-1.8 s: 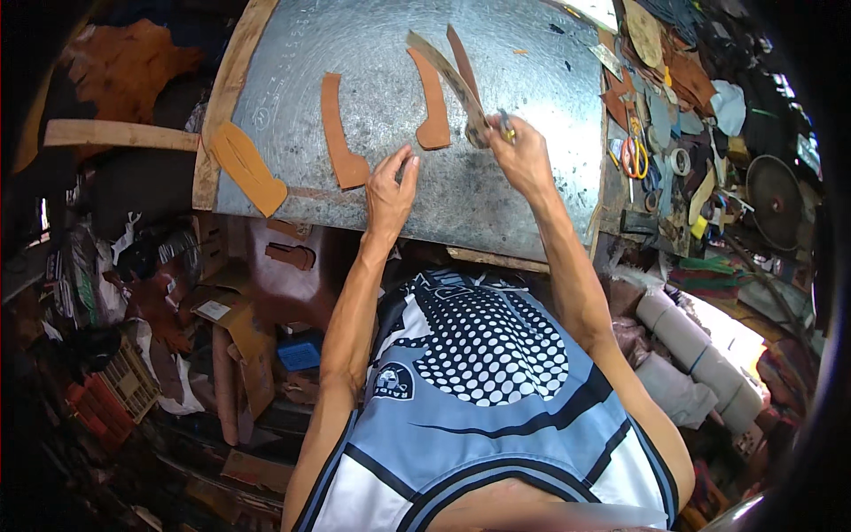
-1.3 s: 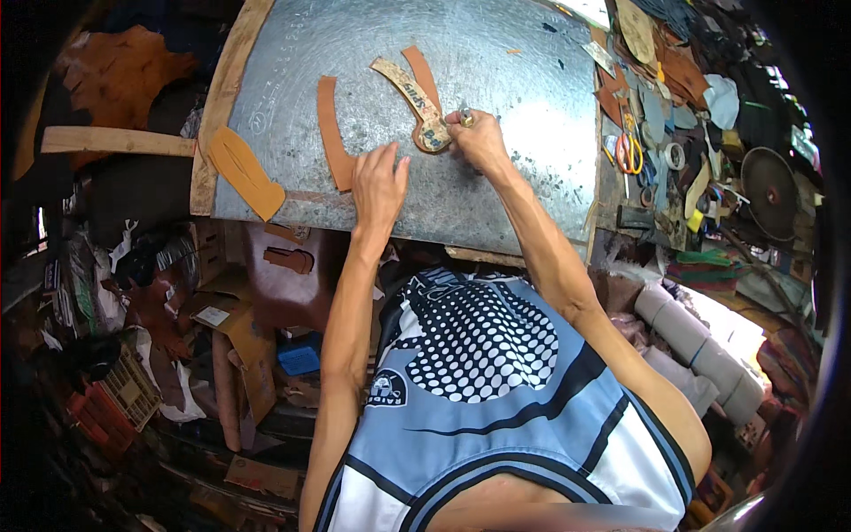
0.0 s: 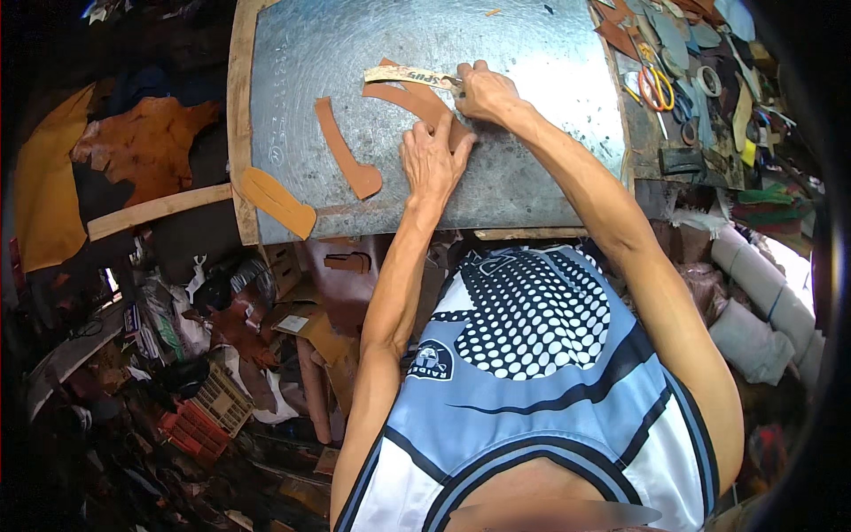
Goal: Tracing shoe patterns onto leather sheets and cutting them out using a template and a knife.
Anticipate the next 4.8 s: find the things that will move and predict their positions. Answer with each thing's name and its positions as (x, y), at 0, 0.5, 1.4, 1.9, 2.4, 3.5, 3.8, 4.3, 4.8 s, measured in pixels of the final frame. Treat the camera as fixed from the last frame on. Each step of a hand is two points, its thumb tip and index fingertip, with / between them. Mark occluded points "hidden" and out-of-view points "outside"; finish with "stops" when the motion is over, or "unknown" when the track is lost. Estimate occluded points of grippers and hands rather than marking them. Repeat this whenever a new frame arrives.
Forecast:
long curved pattern template, cream on one side and grey on the other: (418, 76) (427, 68) (434, 75) (443, 77) (435, 95) (429, 96) (432, 96) (423, 107) (420, 112)
curved brown leather strip: (411, 102) (411, 103) (399, 85) (365, 112) (375, 125) stops
metal-handled cutting knife: (455, 84) (462, 78) (472, 77) (515, 108) (484, 117) (472, 120) (491, 132) (474, 161) (470, 141)
left hand: (464, 137)/(450, 116) (461, 144)/(444, 118) (443, 123)/(431, 93) (454, 144)/(424, 112) (457, 147)/(435, 117) (440, 117)/(410, 80) (441, 116)/(412, 80) (430, 126)/(403, 88) (422, 126)/(399, 91)
right hand: (463, 95)/(467, 74) (468, 95)/(475, 75) (473, 98)/(482, 78) (489, 92)/(489, 88) (472, 125)/(478, 116) (467, 131)/(463, 109) (480, 137)/(477, 111) (476, 168)/(470, 141) (473, 161)/(474, 151)

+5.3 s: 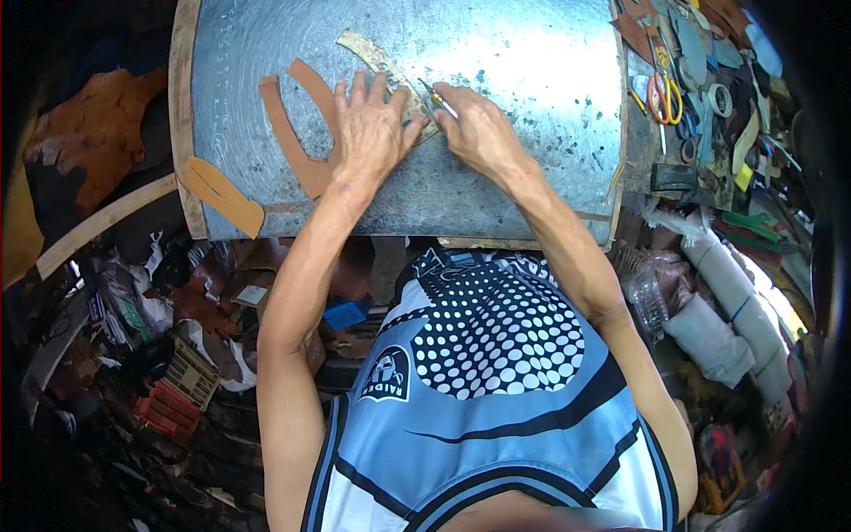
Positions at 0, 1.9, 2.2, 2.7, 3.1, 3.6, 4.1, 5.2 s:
long curved pattern template, cream on one side and grey on the other: (390, 73) (391, 68) (396, 69) (419, 79) (463, 79) (485, 84) (465, 197) (427, 130)
curved brown leather strip: hidden hidden hidden (385, 98) (297, 87) (279, 112) (264, 135) (418, 201)
metal-handled cutting knife: (441, 102) (466, 159) (451, 100) (491, 140) (510, 150) (533, 128) (509, 234) (452, 141)
left hand: (421, 117)/(403, 88) (424, 115)/(408, 90) (431, 137)/(414, 107) (417, 119)/(429, 107) (344, 120)/(342, 112) (305, 124)/(293, 133) (290, 123)/(278, 132) (407, 115)/(388, 92)
right hand: (441, 111)/(439, 88) (463, 157)/(469, 140) (449, 113)/(459, 89) (456, 119)/(462, 116) (483, 127)/(488, 123) (504, 128)/(507, 123) (488, 256)/(496, 248) (469, 153)/(444, 126)

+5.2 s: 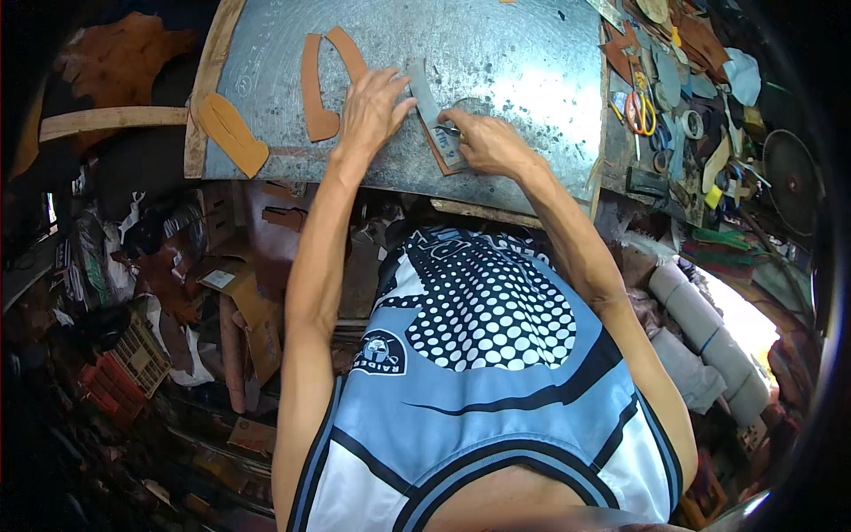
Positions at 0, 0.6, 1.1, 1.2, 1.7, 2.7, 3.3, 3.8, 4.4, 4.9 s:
long curved pattern template, cream on one side and grey on the other: (431, 117) (432, 121) (432, 119) (432, 118) (431, 119) (444, 70) hidden hidden (472, 69) (472, 69)
curved brown leather strip: (311, 88) (311, 88) (311, 88) (311, 88) (311, 88) (324, 80) (377, 76) (359, 74) (372, 67) (377, 65)
curved brown leather strip: (431, 142) (418, 131) (418, 131) (418, 131) (418, 131) (418, 131) (427, 116) (300, 73) (331, 78) (359, 66)
curved brown leather strip: (352, 61) (352, 61) (352, 61) (352, 61) (352, 61) (352, 61) (352, 61) (352, 61) (357, 70) (370, 66)
metal-handled cutting knife: (452, 130) (477, 157) (476, 161) (475, 163) (478, 168) (483, 115) (496, 146) (437, 93) (416, 84) (433, 92)
stack of yellow-tan leather pieces: (233, 134) (233, 134) (233, 134) (233, 134) (233, 134) (233, 134) (233, 134) (233, 134) (232, 123) (246, 109)
left hand: (415, 101)/(402, 79) (418, 114)/(411, 76) (420, 119)/(416, 75) (421, 120)/(415, 77) (422, 122)/(417, 81) (334, 103)/(317, 112) (379, 101)/(375, 106) (342, 100)/(340, 108) (294, 133)/(258, 150) (284, 116)/(261, 125)
right hand: (466, 143)/(447, 117) (472, 168)/(471, 142) (474, 170)/(472, 146) (474, 171)/(473, 148) (473, 175)/(473, 151) (455, 121)/(483, 116) (475, 154)/(492, 143) (406, 71)/(413, 66) (402, 93)/(414, 73) (403, 88)/(417, 83)

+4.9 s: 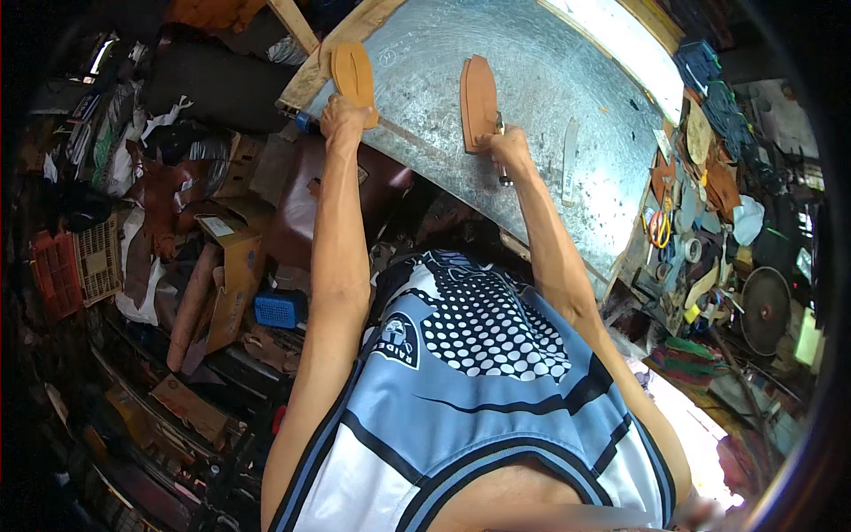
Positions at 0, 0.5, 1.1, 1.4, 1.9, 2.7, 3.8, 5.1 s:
curved brown leather strip: (467, 106) (400, 55) (366, 81) (409, 99) (370, 111) (400, 102) (407, 90) (411, 91)
curved brown leather strip: (483, 102) (413, 45) (372, 68) (416, 84) (377, 94) (407, 87) (417, 77) (422, 77)
curved brown leather strip: (473, 105) (397, 52) (355, 82) (395, 97) (357, 108) (392, 99) (407, 86) (416, 86)
metal-handled cutting knife: (503, 150) (445, 69) (428, 115) (465, 138) (434, 143) (456, 140) (464, 123) (496, 112)
small patterned template with tan leather piece: (339, 166) (339, 166) (339, 166) (339, 166) (342, 173) (371, 169) (330, 199) (363, 164)
left hand: (372, 108)/(346, 105) (376, 104)/(371, 107) (392, 97)/(397, 98) (376, 159)/(380, 164) (353, 188)/(357, 191) (383, 186)/(389, 188) (338, 211)/(344, 212) (347, 206)/(353, 202)
right hand: (481, 136)/(492, 136) (417, 53)/(423, 59) (399, 90)/(409, 101) (435, 109)/(440, 120) (400, 120)/(406, 125) (429, 112)/(436, 122) (435, 101)/(444, 108) (473, 108)/(476, 113)

